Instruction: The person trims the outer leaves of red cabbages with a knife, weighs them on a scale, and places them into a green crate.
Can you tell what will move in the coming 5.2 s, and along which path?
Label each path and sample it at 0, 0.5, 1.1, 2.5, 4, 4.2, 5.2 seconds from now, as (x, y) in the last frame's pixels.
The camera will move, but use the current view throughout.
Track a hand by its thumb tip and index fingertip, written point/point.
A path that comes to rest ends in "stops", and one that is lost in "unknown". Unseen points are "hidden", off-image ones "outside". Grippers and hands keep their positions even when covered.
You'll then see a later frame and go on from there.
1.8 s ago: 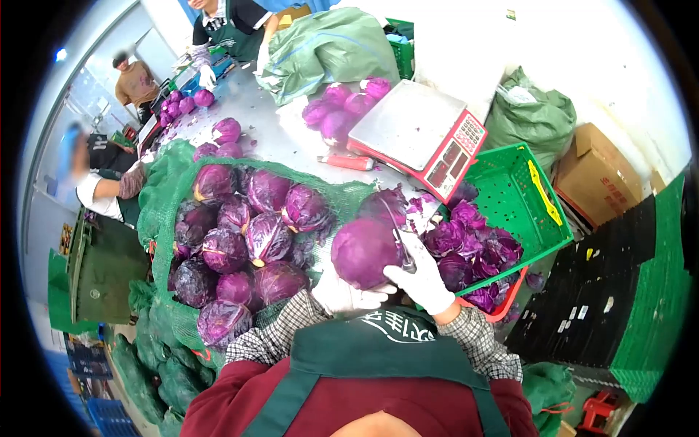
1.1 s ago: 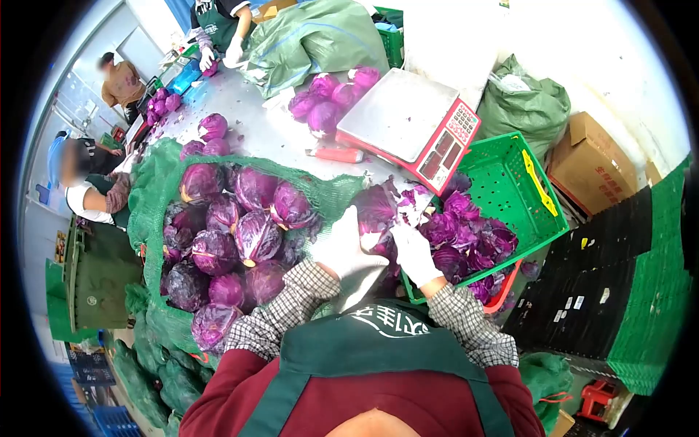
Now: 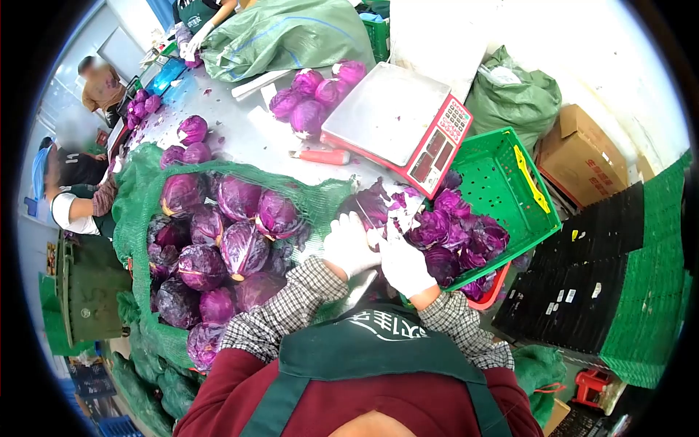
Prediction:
red cabbage: (367, 233) (354, 259) (356, 261) (342, 264) (355, 261) (341, 237) (342, 207)
knife: (376, 236) (394, 218) (410, 241) (372, 242) (447, 214) (453, 207) (382, 179)
left hand: (385, 251)/(349, 216) (361, 286)/(328, 237) (373, 282)/(335, 236) (352, 290)/(325, 244) (355, 282)/(336, 233) (320, 243)/(332, 215) (319, 194)/(337, 190)
right hand: (383, 251)/(383, 232) (397, 248)/(394, 241) (411, 262)/(419, 240) (378, 263)/(376, 243) (447, 241)/(446, 235) (454, 239)/(455, 231) (369, 215)/(368, 190)

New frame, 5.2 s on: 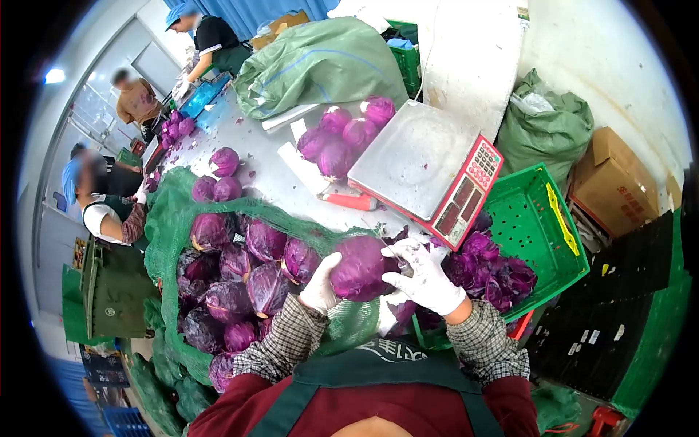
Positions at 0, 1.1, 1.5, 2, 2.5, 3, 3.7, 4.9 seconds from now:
red cabbage: (360, 268) (350, 202) (402, 155) (405, 146) (378, 139) (261, 166) (250, 175) (250, 175)
red cabbage: (227, 371) (227, 371) (227, 371) (227, 371) (227, 371) (227, 371) (227, 371) (386, 311)
knife: (400, 245) (436, 256) (392, 278) (359, 272) (439, 278) (417, 285) (371, 296) (423, 305)
left hand: (339, 253)/(359, 245) (320, 192)/(358, 190) (403, 166)/(383, 139) (411, 172)/(390, 104) (390, 146)/(361, 118) (270, 177)/(260, 147) (151, 266)/(131, 250) (386, 342)/(354, 290)
right hand: (384, 280)/(385, 255) (429, 285)/(427, 274) (397, 302)/(399, 289) (367, 290)/(370, 266) (429, 299)/(434, 278) (408, 309)/(406, 306) (374, 337)/(374, 330) (408, 332)/(417, 308)

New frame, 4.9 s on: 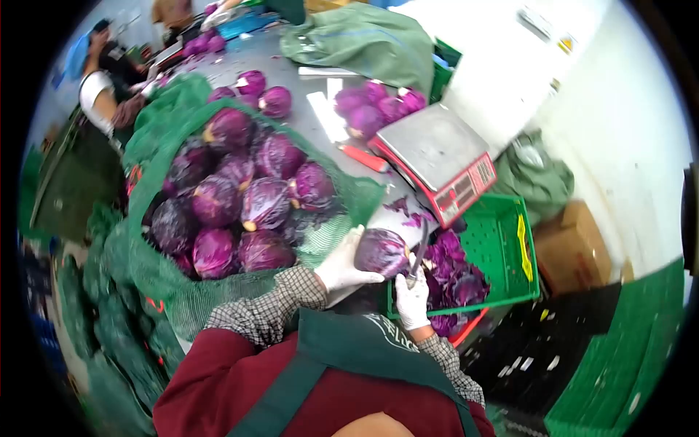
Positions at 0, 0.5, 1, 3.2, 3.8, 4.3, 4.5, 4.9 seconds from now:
red cabbage: (380, 253) (384, 244) (390, 245) (364, 242) (388, 255) (391, 254) (376, 259) (348, 257)
knife: (419, 253) (404, 264) (405, 258) (467, 255) (402, 261) (417, 244) (423, 236) (470, 252)
purple cabbage leaf: hidden hidden hidden hidden hidden hidden (410, 254) (452, 260)
left hand: (377, 279)/(358, 225) (384, 267)/(373, 215) (388, 267)/(382, 217) (367, 256)/(357, 219) (389, 278)/(385, 228) (394, 276)/(389, 225) (367, 284)/(366, 232) (355, 258)/(335, 230)
right hand: (399, 275)/(412, 255) (401, 288)/(408, 275) (407, 272)/(411, 272) (459, 271)/(457, 265) (406, 266)/(416, 247) (414, 255)/(414, 249) (418, 261)/(413, 266) (453, 264)/(442, 269)

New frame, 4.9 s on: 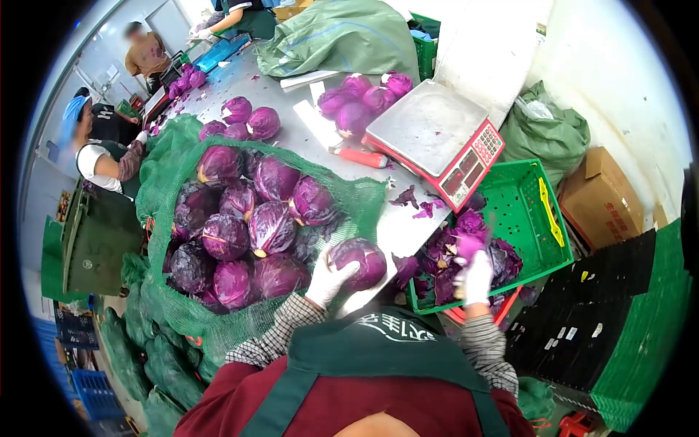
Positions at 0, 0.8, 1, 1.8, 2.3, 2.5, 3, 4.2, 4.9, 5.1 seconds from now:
red cabbage: (358, 264) (401, 267) (380, 270) (394, 250) (389, 239) (393, 239) (394, 241) (376, 252) (369, 243) (368, 242)
knife: (487, 235) (431, 237) (474, 238) (417, 230) (458, 233) (426, 231) (413, 220) (404, 226) (394, 231) (398, 228)
purple cabbage leaf: hidden (421, 254) (434, 262) (489, 266) (489, 266) (489, 266) (489, 266) hidden hidden hidden
left hand: (362, 267)/(340, 240) (403, 291)/(385, 238) (379, 298)/(364, 254) (395, 267)/(375, 228) (381, 236)/(376, 224) (389, 236)/(390, 217) (392, 244)/(389, 217) (380, 278)/(351, 223) (377, 260)/(342, 223) (374, 257)/(350, 225)
right hand: (471, 251)/(461, 258) (429, 256)/(429, 245) (465, 253)/(460, 249) (412, 267)/(416, 251) (454, 262)/(452, 258) (422, 252)/(429, 231) (421, 238)/(422, 230) (398, 242)/(404, 241) (384, 265)/(393, 241) (397, 261)/(394, 250)

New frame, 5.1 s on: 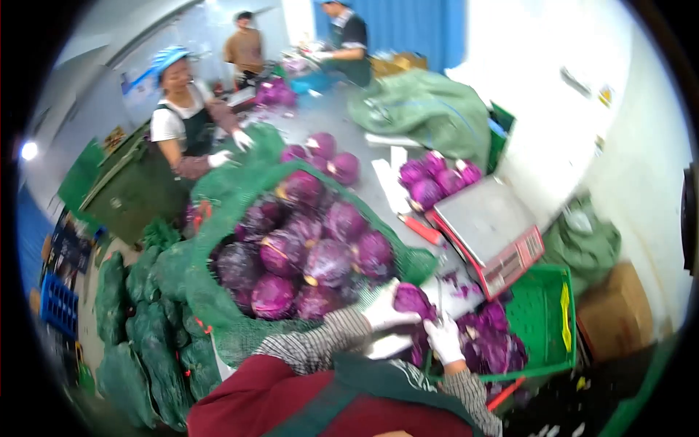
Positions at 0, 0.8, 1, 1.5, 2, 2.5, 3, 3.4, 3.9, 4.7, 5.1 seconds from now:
red cabbage: (411, 304) (412, 301) (415, 304) (417, 307) (408, 307) (407, 306) (426, 309) (411, 312) (399, 315) (412, 313) (413, 316)
knife: (439, 299) (508, 317) (455, 317) (447, 314) (458, 296) (497, 310) (456, 302) (432, 320) (470, 313) (437, 310) (478, 308)
purple cabbage leaf: hidden hidden hidden hidden (437, 326) (471, 326) hidden hidden hidden hidden hidden
left hand: (414, 317)/(401, 285) (406, 295)/(410, 281) (420, 309)/(404, 282) (424, 323)/(407, 287) (411, 310)/(401, 285) (387, 294)/(408, 295) (417, 302)/(423, 292) (418, 307)/(412, 292) (389, 297)/(400, 297) (405, 298)/(410, 298) (413, 320)/(413, 291)
right hand: (428, 326)/(429, 317) (496, 331)/(505, 322) (442, 325)/(453, 310) (433, 315)/(439, 313) (451, 317)/(452, 310) (484, 331)/(489, 323) (437, 324)/(442, 320) (416, 330)/(432, 313) (462, 320)/(466, 316) (441, 327)/(446, 319) (470, 316)/(475, 306)

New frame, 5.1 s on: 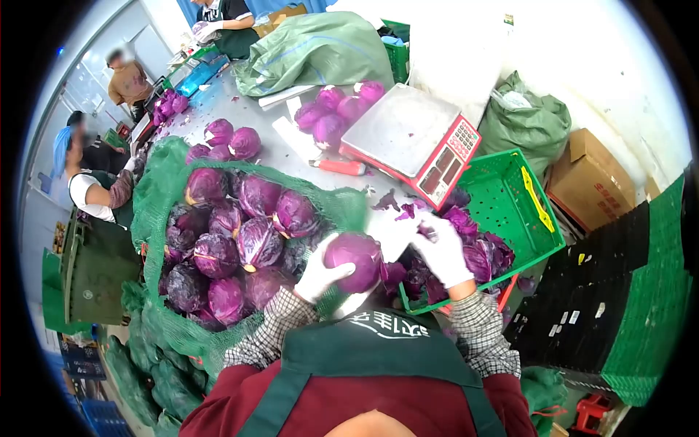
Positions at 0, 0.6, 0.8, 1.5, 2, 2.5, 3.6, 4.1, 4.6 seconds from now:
red cabbage: (353, 262) (362, 263) (353, 272) (356, 253) (380, 257) (387, 250) (371, 264) (379, 265) (361, 267)
knife: (421, 226) (389, 226) (416, 220) (383, 223) (401, 235) (389, 243) (457, 233) (399, 255) (470, 229)
purple cabbage leaf: hidden (382, 241) (400, 249) hidden hidden hidden hidden hidden hidden
left hand: (351, 267)/(343, 235) (370, 282)/(339, 234) (356, 295)/(335, 241) (360, 305)/(336, 263) (384, 284)/(365, 225) (396, 270)/(377, 229) (376, 269)/(358, 247) (387, 275)/(366, 246) (360, 277)/(357, 248)
right hand: (414, 238)/(416, 225) (395, 244)/(399, 240) (417, 235)/(419, 233) (376, 254)/(376, 246) (398, 246)/(399, 238) (397, 264)/(413, 239) (448, 245)/(458, 238) (396, 265)/(397, 250) (464, 248)/(463, 242)

